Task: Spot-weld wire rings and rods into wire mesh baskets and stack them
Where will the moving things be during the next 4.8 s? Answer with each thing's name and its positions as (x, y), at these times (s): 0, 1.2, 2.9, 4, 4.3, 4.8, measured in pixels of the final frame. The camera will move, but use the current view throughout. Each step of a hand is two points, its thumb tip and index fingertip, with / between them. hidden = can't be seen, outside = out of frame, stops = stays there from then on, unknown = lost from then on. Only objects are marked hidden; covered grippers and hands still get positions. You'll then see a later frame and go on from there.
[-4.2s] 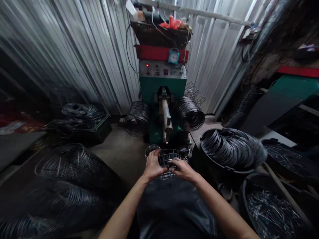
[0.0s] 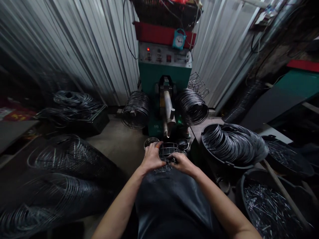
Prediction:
round wire mesh basket: (167, 157) (166, 146) hidden (168, 159) (168, 157) (167, 151)
left hand: (163, 162)/(164, 142) (165, 145)/(162, 131) unknown
right hand: (170, 164)/(166, 160) (170, 145)/(167, 144) (184, 165)/(183, 164) (172, 162)/(167, 161) (171, 162)/(167, 159) (170, 154)/(167, 153)

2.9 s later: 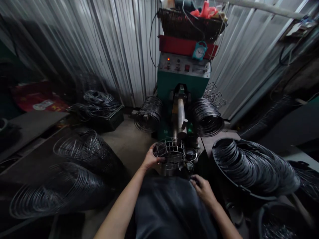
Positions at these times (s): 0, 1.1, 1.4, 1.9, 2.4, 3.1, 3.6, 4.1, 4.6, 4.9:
round wire mesh basket: hidden (174, 170) (174, 168) (173, 160) (173, 156) (173, 149) (173, 147) (170, 149) (174, 167) (175, 167)
right hand: (191, 180)/(189, 179) (178, 174)/(173, 172) (177, 174)/(173, 170) (176, 165)/(173, 163) (176, 156)/(174, 156) (191, 169)/(190, 167) (194, 173)/(194, 171) (194, 185)/(193, 183) (181, 172)/(179, 167) (179, 172)/(173, 170)

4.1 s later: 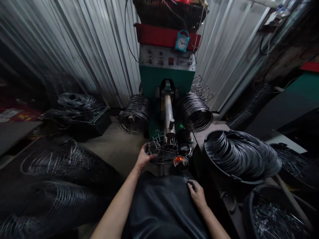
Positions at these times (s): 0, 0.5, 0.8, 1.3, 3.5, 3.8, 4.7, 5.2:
round wire mesh basket: (162, 149) (166, 168) (168, 168) (166, 165) (169, 157) (168, 158) (165, 156) (165, 155)
left hand: (157, 154)/(149, 143) (163, 174)/(164, 154) (163, 174)/(163, 153) unknown
right hand: (189, 182)/(188, 180) (174, 172)/(171, 167) (172, 172)/(166, 170) (170, 172)/(164, 169) (185, 193)/(183, 197) (185, 193)/(184, 197) (172, 136)/(173, 142) (172, 137)/(174, 141)

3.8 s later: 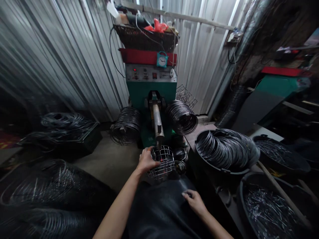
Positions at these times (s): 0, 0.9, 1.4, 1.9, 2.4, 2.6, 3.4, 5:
round wire mesh basket: (161, 162) (158, 161) (159, 160) (159, 172) (168, 187) (172, 190) (175, 184) outside
left hand: (158, 162)/(154, 147) (156, 145)/(152, 148) (153, 147)/(152, 142) (149, 173)/(150, 161) (151, 188)/(151, 180) (155, 189)/(155, 182) (162, 188)/(161, 185) unknown
right hand: (182, 192)/(181, 197) (163, 141)/(165, 146) (163, 142)/(166, 145) (180, 145)/(179, 147) (198, 182)/(198, 185) (200, 187)/(200, 190) (206, 192)/(204, 191) outside

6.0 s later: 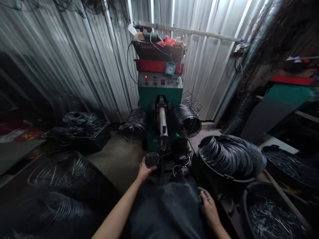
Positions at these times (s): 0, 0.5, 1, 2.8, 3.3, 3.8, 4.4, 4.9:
round wire grid frame: hidden hidden hidden (163, 217) (163, 212) (165, 215) (169, 204) (167, 205)
large wire ring: hidden hidden hidden hidden hidden hidden (225, 154) (242, 157)
left hand: (155, 167)/(146, 157) (165, 158)/(156, 145) (164, 159)/(156, 147) unknown

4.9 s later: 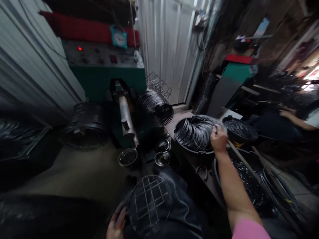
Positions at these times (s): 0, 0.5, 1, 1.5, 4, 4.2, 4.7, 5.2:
round wire grid frame: (150, 200) (149, 203) (150, 202) (149, 204) (151, 190) stops
large wire ring: (211, 133) (149, 205) (150, 204) (149, 205) (151, 191) stops
thin wire ring: hidden hidden hidden hidden hidden (168, 118) (185, 129) (189, 157)
right hand: (215, 128)/(213, 125) (165, 181)/(163, 181) (166, 183)/(161, 180) (165, 184)/(161, 180) unknown

